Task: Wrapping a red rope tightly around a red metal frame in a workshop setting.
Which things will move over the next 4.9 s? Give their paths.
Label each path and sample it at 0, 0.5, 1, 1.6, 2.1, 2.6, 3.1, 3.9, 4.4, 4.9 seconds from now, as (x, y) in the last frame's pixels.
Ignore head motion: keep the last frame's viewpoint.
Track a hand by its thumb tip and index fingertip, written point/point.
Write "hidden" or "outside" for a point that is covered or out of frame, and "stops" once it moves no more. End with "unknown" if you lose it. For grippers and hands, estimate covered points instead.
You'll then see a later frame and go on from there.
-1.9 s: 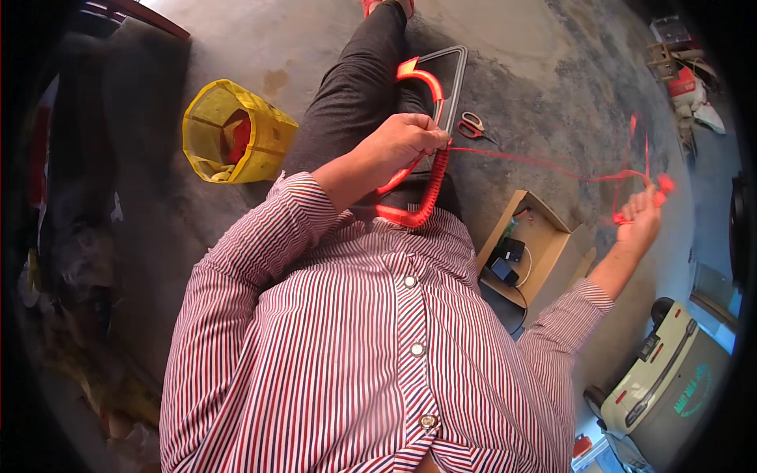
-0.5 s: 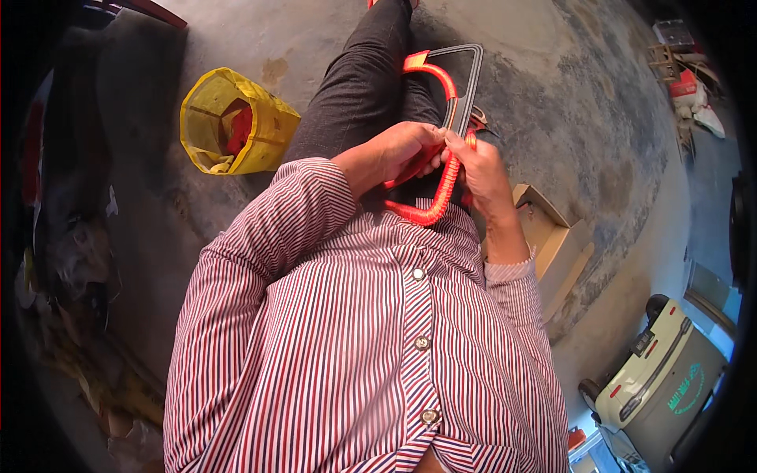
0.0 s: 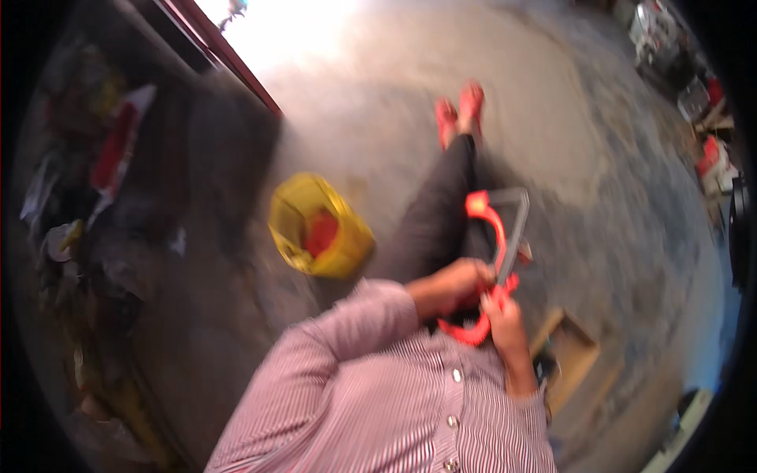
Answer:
bundle of red rope: (504, 293) (565, 298) (486, 229) (442, 277) (584, 297) (638, 351) (574, 295) (533, 299) (510, 275) (678, 335)
left hand: (490, 275)/(490, 279) (501, 263)/(500, 256) (486, 196)/(498, 202) (468, 296)/(477, 281) (481, 267)/(483, 259) (484, 280)/(490, 272) (484, 280)/(490, 273) (481, 244)/(475, 241) (516, 253)/(514, 264) (496, 250)/(489, 260)
right hand: (485, 294)/(482, 302) (564, 284)/(556, 295) (557, 272)/(537, 250) (475, 304)/(470, 291) (621, 291)/(618, 294) (648, 340)/(650, 343) (578, 280)/(577, 273) (532, 302)/(530, 290) (507, 286)/(514, 267) (688, 320)/(679, 330)

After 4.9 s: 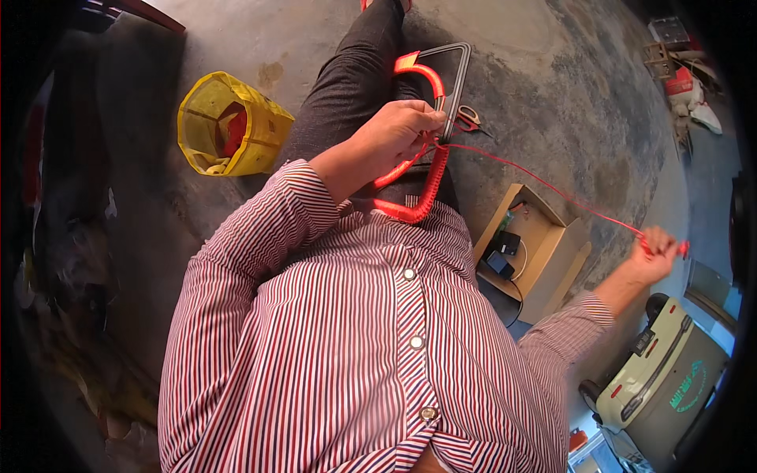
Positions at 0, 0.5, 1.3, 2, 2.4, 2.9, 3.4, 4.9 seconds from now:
bundle of red rope: (662, 247) (589, 154) (555, 204) (423, 159) (575, 177) (569, 204) (518, 181) (654, 243)
left hand: (443, 115)/(434, 127) (434, 126)/(430, 130) (436, 138)/(435, 135) (406, 164)/(407, 157) (424, 132)/(431, 124) (434, 151)/(440, 141) (434, 149)/(437, 142) (452, 115)/(445, 128)
right hand: (673, 234)/(663, 242) (605, 140)/(596, 154) (570, 194)/(553, 199) (428, 173)/(423, 166) (607, 192)/(604, 199) (575, 192)/(576, 193) (515, 176)/(514, 156) (670, 236)/(661, 243)

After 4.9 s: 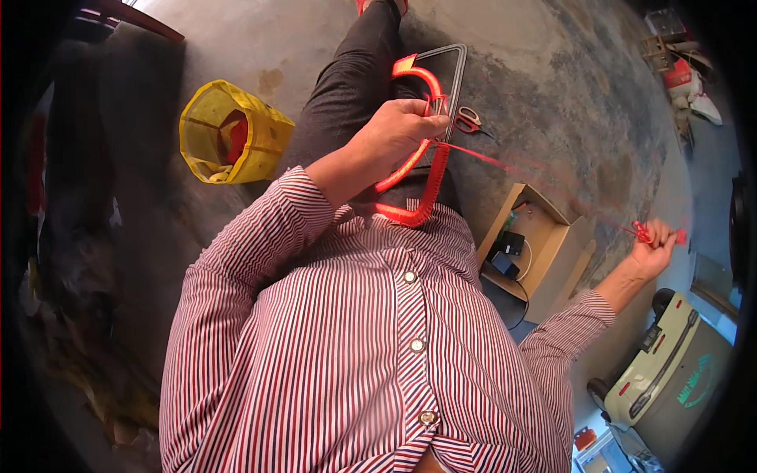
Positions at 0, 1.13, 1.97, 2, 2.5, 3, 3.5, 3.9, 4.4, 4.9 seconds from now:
bundle of red rope: (656, 234) (590, 228) (421, 139) (419, 156) (458, 151) (626, 234) (547, 167) (628, 263) (482, 175) (466, 144)
left hand: (448, 115)/(441, 128) (431, 143)/(431, 138) (402, 134)/(408, 130) (385, 158)/(392, 154) (429, 152)/(426, 145) (444, 150)/(445, 147) (442, 155)/(446, 147) (439, 148)/(438, 155) (415, 125)/(403, 128) (475, 125)/(463, 145)
right hand: (672, 226)/(664, 234) (603, 217)/(597, 220) (491, 140)/(476, 139) (462, 144)/(452, 144) (488, 161)/(485, 157) (640, 220)/(639, 229) (553, 151)/(552, 140) (678, 269)/(680, 253) (492, 183)/(483, 169) (470, 152)/(470, 136)

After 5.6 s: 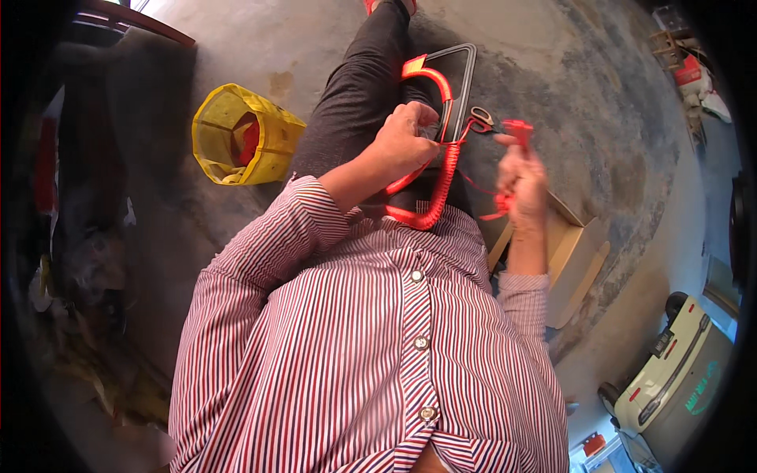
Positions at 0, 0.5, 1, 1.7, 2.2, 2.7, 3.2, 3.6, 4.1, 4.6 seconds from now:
rope-wrapped metal frame with inner ring: (434, 134) (433, 133) (433, 134) (444, 86) (434, 47) (328, 128) (318, 143) (330, 152) (338, 157) (340, 153)
bundle of red rope: (512, 171) (602, 178) (558, 221) (541, 211) (518, 158) (469, 183) (437, 183) (451, 174) (464, 200) (428, 147)
left hand: (432, 145)/(430, 126) (443, 150)/(448, 149) (440, 160)/(439, 159) (493, 171)/(476, 154) (506, 132)/(485, 111) (418, 175)/(403, 168) (401, 161)/(397, 182) (402, 175)/(390, 199) (417, 185)/(396, 209) (360, 149)/(370, 174)
right hand: (520, 148)/(506, 144) (612, 156)/(608, 167) (564, 201)/(555, 200) (544, 192)/(531, 194) (509, 145)/(497, 135) (464, 165)/(443, 177) (420, 183)/(411, 185) (445, 163)/(434, 168) (459, 189)/(458, 198) (448, 154)/(437, 138)

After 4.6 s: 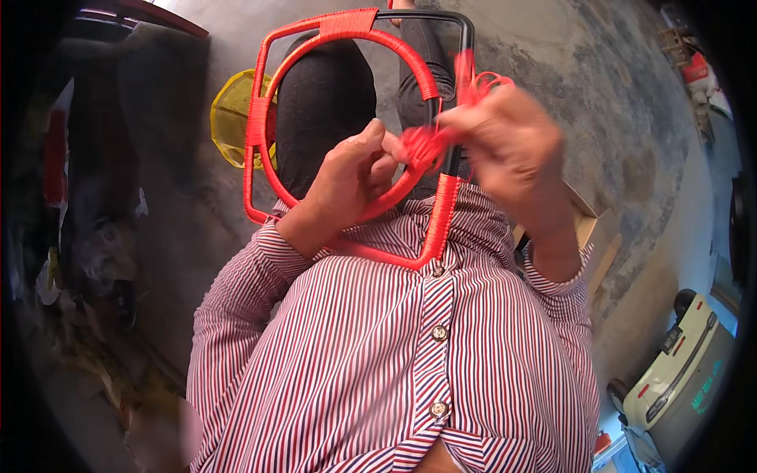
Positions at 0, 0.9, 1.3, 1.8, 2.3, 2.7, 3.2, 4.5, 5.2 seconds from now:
rope-wrapped metal frame with inner ring: (357, 134) (353, 133) (355, 136) (352, 137) (348, 135) (346, 139) (347, 135) (352, 133) (337, 128)
bundle of red rope: (450, 128) (439, 153) (632, 175) (531, 184) (600, 248) (461, 229) (393, 176) (506, 181) (550, 221)
left hand: (379, 129)/(388, 156) (419, 191)/(410, 156) (430, 177)/(430, 179) (431, 178)/(430, 184) (424, 166)/(420, 178) (406, 197)/(411, 175) (382, 169)/(377, 167) (432, 173)/(429, 168) (417, 156)/(414, 165)
right hand: (470, 136)/(460, 119) (450, 189)/(444, 177) (664, 206)/(661, 183) (537, 163)/(524, 157) (619, 237)/(616, 207) (473, 226)/(459, 209) (454, 155)/(453, 133) (503, 170)/(487, 161) (546, 198)/(547, 205)

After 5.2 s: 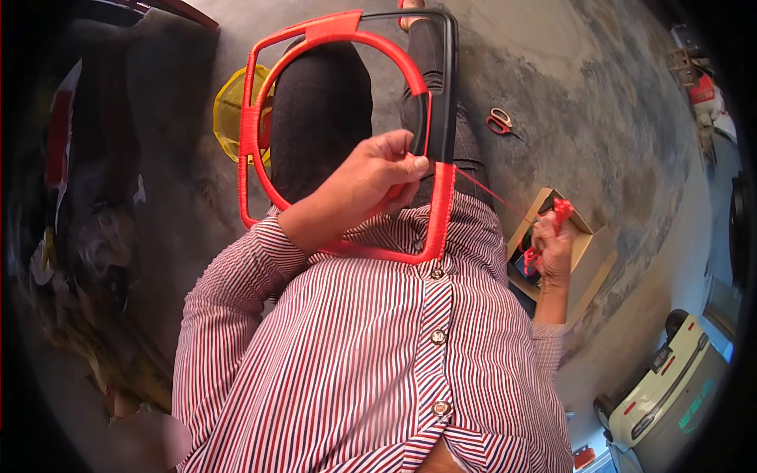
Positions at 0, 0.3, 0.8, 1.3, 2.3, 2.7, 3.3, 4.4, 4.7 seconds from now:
bundle of red rope: (548, 234) (537, 176) (441, 132) (432, 132) (624, 198) (513, 176) (584, 182) (482, 155) (609, 202)
left hand: (425, 163)/(422, 171) (412, 140)/(423, 158) (413, 161)/(408, 139) (405, 151)/(393, 143) (438, 185)/(418, 154) (441, 193)/(414, 164) (438, 181)/(424, 153) (382, 133)/(391, 144) (398, 126)/(412, 121)
right hand: (545, 212)/(545, 218) (537, 160)/(530, 154) (495, 118)/(498, 108) (467, 178)/(461, 181) (656, 189)/(652, 186) (525, 162)/(521, 148) (581, 166)/(581, 152) (499, 172)/(500, 160) (615, 185)/(611, 186)

